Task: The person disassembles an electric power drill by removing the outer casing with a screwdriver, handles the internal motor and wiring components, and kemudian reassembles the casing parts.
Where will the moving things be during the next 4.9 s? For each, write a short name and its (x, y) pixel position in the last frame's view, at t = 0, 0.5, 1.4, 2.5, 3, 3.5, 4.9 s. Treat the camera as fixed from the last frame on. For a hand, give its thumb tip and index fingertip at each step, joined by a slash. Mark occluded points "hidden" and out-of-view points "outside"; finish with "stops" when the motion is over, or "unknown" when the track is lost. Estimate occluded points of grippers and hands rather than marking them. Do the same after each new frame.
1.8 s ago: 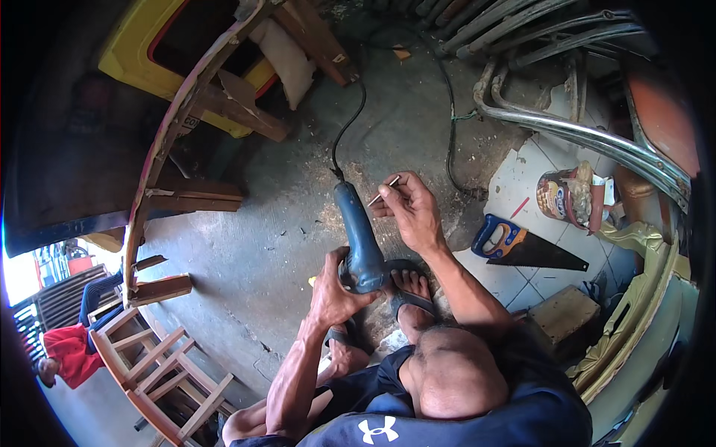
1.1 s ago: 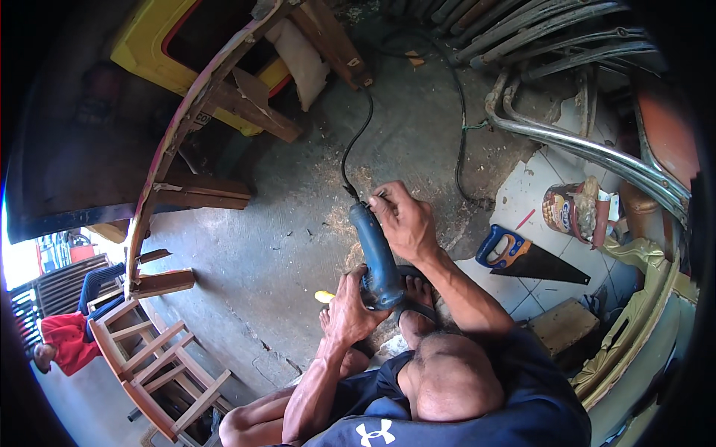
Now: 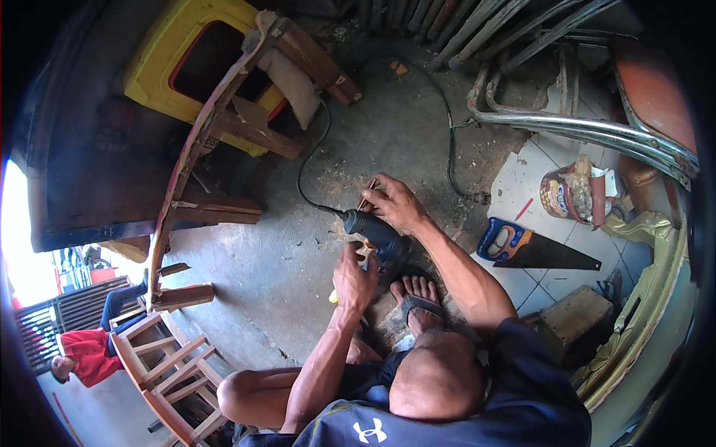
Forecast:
blue electric drill: (387, 244) (391, 247) (379, 257) stops
yellow-handled screwdriver: (333, 297) (333, 297) (343, 278) (279, 230) (286, 200) (287, 218) hidden
yellow and black trigger switch: (365, 249) (368, 246) (373, 242) (378, 242) (376, 243) (379, 245) (379, 250)
left hand: (370, 254)/(359, 246) (365, 220)/(348, 212) (336, 244)/(328, 231) (279, 229)/(269, 228) (282, 195)/(277, 189) (280, 220)/(284, 219) (346, 222)/(328, 219)
right hand: (366, 189)/(366, 191) (365, 190)/(370, 185) (355, 189)/(357, 187) (363, 189)/(368, 184) (358, 190)/(363, 187) (360, 195)/(364, 190) (361, 204)/(367, 206)

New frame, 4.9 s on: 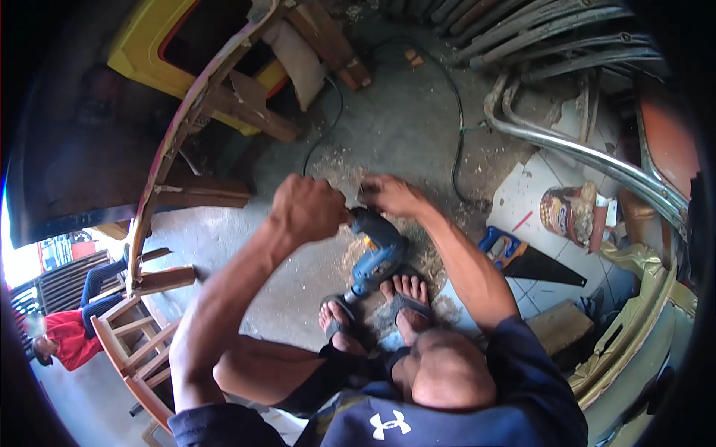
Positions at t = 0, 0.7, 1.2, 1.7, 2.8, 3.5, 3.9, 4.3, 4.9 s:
blue electric drill: (380, 255) (379, 248) (370, 263) (344, 236) stops
blue drill casing half: hidden hidden hidden (400, 288) (426, 184) stops
yellow and black trigger switch: (370, 242) (344, 215) (344, 215) (344, 215) (344, 215) (327, 210) (320, 210) (329, 209) (336, 211)
left hand: (347, 220)/(326, 214) (348, 210)/(325, 198) (355, 224)/(332, 210) (314, 201)/(302, 203) (291, 254)/(284, 252) (310, 210)/(320, 219) (304, 211)/(316, 219) (316, 213)/(322, 218) (330, 223)/(324, 223)
right hand: (362, 199)/(366, 201) (390, 217)/(405, 182) (363, 228)/(371, 207) (420, 256)/(434, 247) (438, 249)/(437, 227) (435, 252)/(433, 241) (436, 253)/(434, 245) (435, 257)/(434, 248) (437, 263)/(436, 254)

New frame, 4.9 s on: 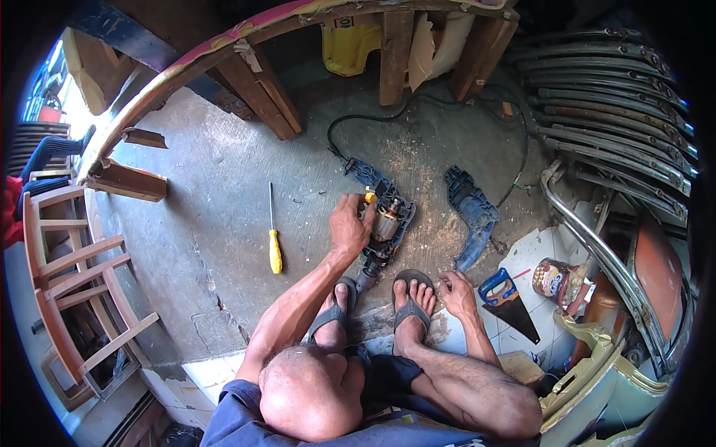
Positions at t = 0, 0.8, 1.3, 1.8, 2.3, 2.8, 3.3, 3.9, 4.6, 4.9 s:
yellow and black trigger switch: (370, 196) (374, 195) (362, 199) (353, 194) (353, 194) (356, 194) (361, 194) (363, 195) (356, 193) (356, 193)
left hand: (372, 205)/(363, 202) (376, 203)/(366, 201) (355, 198)/(363, 203) (346, 192)/(353, 201) stops

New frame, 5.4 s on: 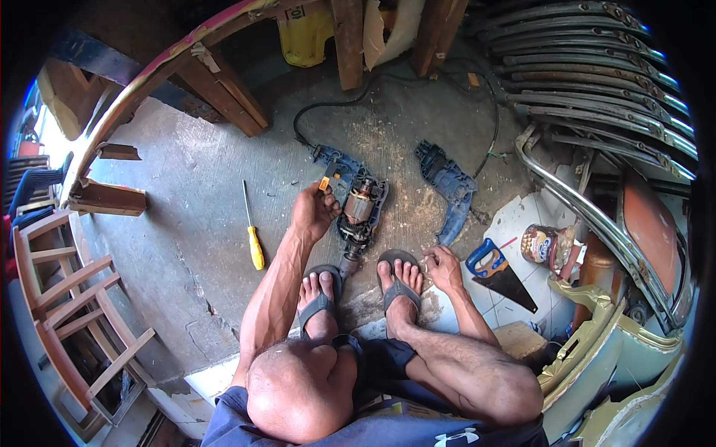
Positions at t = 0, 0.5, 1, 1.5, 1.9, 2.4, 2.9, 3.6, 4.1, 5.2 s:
blue electric drill: (358, 208) (358, 208) (358, 208) (358, 208) (358, 208) (358, 208) (358, 208) (358, 208) (358, 208) (354, 238)
yellow and black trigger switch: (326, 181) (324, 183) (324, 185) (324, 188) (324, 188) (324, 189) (329, 187) (342, 184) (342, 182) (372, 212)
left hand: (318, 181)/(327, 190) (318, 181)/(326, 190) (316, 183)/(324, 192) (315, 184)/(323, 193) (317, 184)/(323, 195) (316, 185)/(325, 195) (319, 184)/(328, 194) (331, 190)/(330, 184) (367, 263)/(336, 233) (292, 261)/(282, 235)
right hand: (427, 259)/(425, 252) (430, 256)/(425, 252) (411, 266)/(413, 264) (406, 259)/(410, 262) (407, 258)/(410, 262) (408, 258)/(410, 262) (409, 257)/(411, 262) (410, 258)/(412, 262) (401, 186)/(399, 185) (403, 218)/(397, 209)

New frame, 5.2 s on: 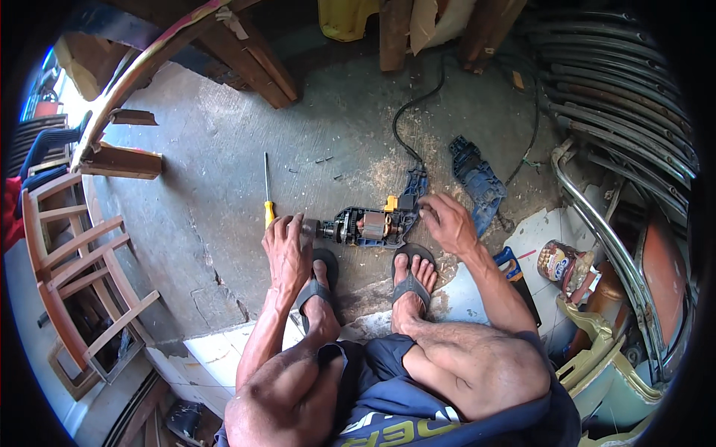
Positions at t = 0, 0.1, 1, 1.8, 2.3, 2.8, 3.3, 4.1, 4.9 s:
yellow and black trigger switch: (395, 203) (393, 205) (425, 174) (414, 182) (391, 179) (394, 186) (386, 188) (402, 185) (395, 200)
left hand: (306, 242)/(298, 215) (302, 248)/(295, 223) (404, 185)/(403, 172) (409, 176)/(405, 173) (385, 175)/(388, 183) (387, 176)/(386, 186) (383, 175)/(382, 188) (399, 174)/(395, 183) (390, 210)/(394, 192)
right hand: (426, 213)/(421, 203) (420, 209)/(407, 194) (434, 179)/(425, 169) (431, 184)/(422, 173) (414, 193)/(414, 184) (418, 191)/(417, 185) (432, 188)/(430, 184) (433, 191)/(429, 185) (416, 205)/(420, 193)

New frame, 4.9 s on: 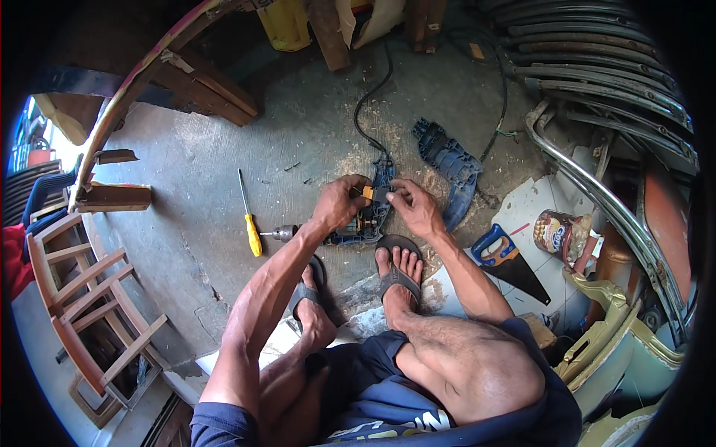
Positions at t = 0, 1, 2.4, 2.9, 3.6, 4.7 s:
left hand: (366, 204)/(368, 186) (371, 200)/(362, 190) (297, 344)/(299, 344) (291, 324)/(298, 327) (294, 321)/(300, 322) (314, 291)/(312, 289)
right hand: (391, 195)/(394, 183) (379, 197)/(398, 189) (394, 275)/(388, 253) (391, 273)/(388, 252) (394, 274)/(388, 252) (390, 270)/(392, 251)

